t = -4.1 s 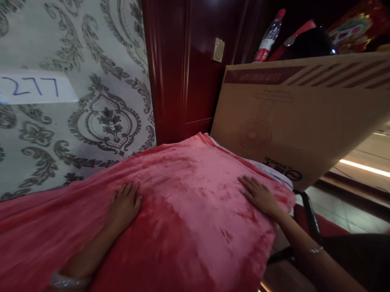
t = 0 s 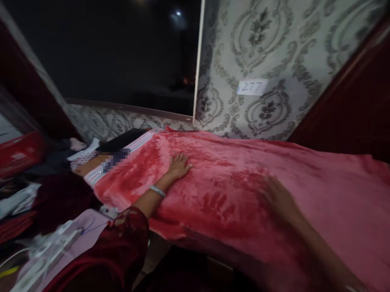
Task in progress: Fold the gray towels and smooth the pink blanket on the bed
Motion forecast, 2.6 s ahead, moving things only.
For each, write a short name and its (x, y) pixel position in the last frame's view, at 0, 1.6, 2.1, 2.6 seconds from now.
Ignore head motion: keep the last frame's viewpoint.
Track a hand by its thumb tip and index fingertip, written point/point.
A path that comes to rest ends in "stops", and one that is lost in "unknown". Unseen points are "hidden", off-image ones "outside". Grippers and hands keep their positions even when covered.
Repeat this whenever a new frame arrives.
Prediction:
pink plush blanket: (247, 187) (220, 169) (214, 168) (240, 191)
right hand: (250, 188)/(249, 177) (331, 200)/(331, 189) outside (288, 192)/(287, 181)

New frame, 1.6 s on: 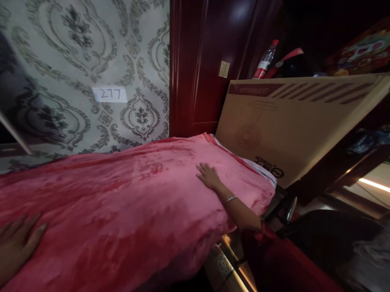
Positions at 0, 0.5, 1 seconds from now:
pink plush blanket: (113, 203) (112, 203) (140, 214)
right hand: (198, 175)/(197, 167) (246, 174)/(246, 172) (177, 185)/(175, 176)

